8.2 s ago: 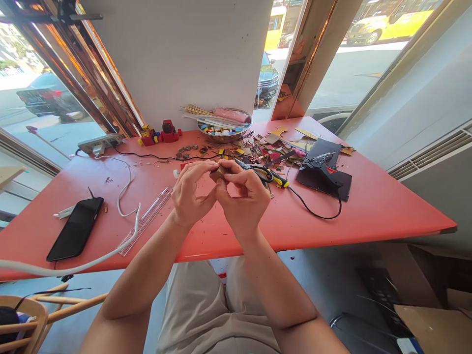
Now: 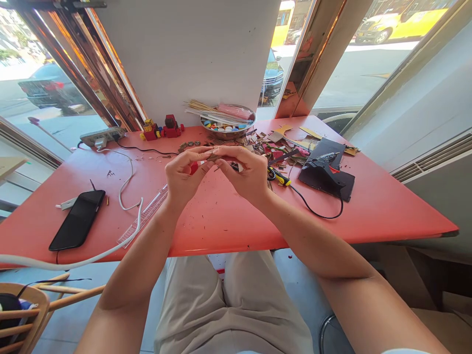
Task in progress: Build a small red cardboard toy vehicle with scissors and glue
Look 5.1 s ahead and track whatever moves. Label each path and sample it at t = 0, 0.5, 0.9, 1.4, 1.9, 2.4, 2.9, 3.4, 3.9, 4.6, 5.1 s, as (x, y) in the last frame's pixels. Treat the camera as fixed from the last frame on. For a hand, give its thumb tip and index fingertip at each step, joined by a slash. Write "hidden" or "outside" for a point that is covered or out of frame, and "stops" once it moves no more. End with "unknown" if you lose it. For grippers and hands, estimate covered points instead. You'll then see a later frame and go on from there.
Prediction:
left hand: (219, 165)/(209, 158) (182, 141)/(188, 144) (166, 135)/(172, 146) (209, 153)/(201, 154) (213, 158)/(203, 152) (211, 159)/(203, 151) (214, 161)/(198, 149) (220, 164)/(198, 151) (227, 168)/(202, 151) (225, 168)/(211, 150) (227, 164)/(208, 147)
right hand: (211, 158)/(207, 156) (213, 156)/(210, 152) (217, 155)/(216, 149) (216, 158)/(208, 160) (215, 161)/(204, 164) (213, 164)/(210, 151) (209, 158)/(211, 154) (208, 161)/(211, 158) (218, 162)/(222, 156) (222, 155)/(226, 156) (221, 153)/(232, 155)

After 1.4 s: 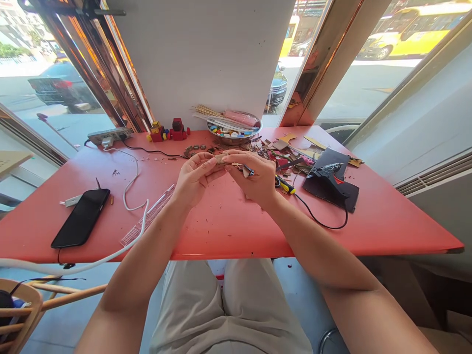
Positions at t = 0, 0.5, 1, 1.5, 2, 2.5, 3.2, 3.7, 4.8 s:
left hand: (218, 158)/(209, 158) (221, 163)/(211, 157) (219, 164)/(210, 156) (222, 166)/(206, 153) (228, 169)/(207, 155) (236, 174)/(211, 156) (234, 174)/(219, 155) (234, 170)/(216, 152) (218, 165)/(212, 151)
right hand: (224, 164)/(216, 165) (223, 166)/(211, 168) (220, 169)/(219, 156) (217, 163)/(218, 159) (217, 166)/(218, 163) (228, 168)/(229, 161) (232, 160)/(233, 161) (230, 159)/(239, 161) (301, 157)/(313, 146)

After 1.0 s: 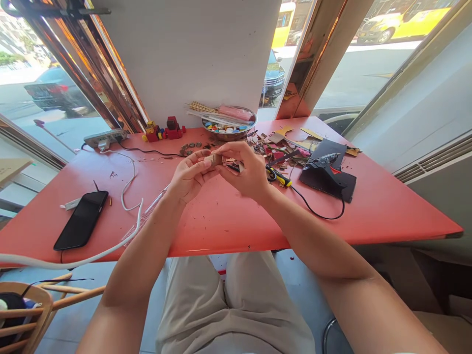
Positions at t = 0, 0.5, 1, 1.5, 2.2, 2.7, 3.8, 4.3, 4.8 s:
black hot glue gun: (322, 175) (322, 175) (322, 175) (322, 175) (322, 175) (322, 175) (322, 175) (324, 168) (329, 152)
left hand: (212, 160)/(204, 153) (215, 162)/(200, 150) (221, 165)/(200, 152) (228, 169)/(203, 152) (226, 169)/(212, 151) (228, 165)/(209, 148) (212, 162)/(206, 148) (213, 162)/(209, 148) (217, 166)/(209, 149)
right hand: (214, 165)/(211, 152) (210, 159)/(212, 155) (209, 163)/(212, 159) (219, 164)/(223, 157) (223, 156)/(227, 157) (222, 154)/(233, 156) (297, 149)/(309, 137) unknown

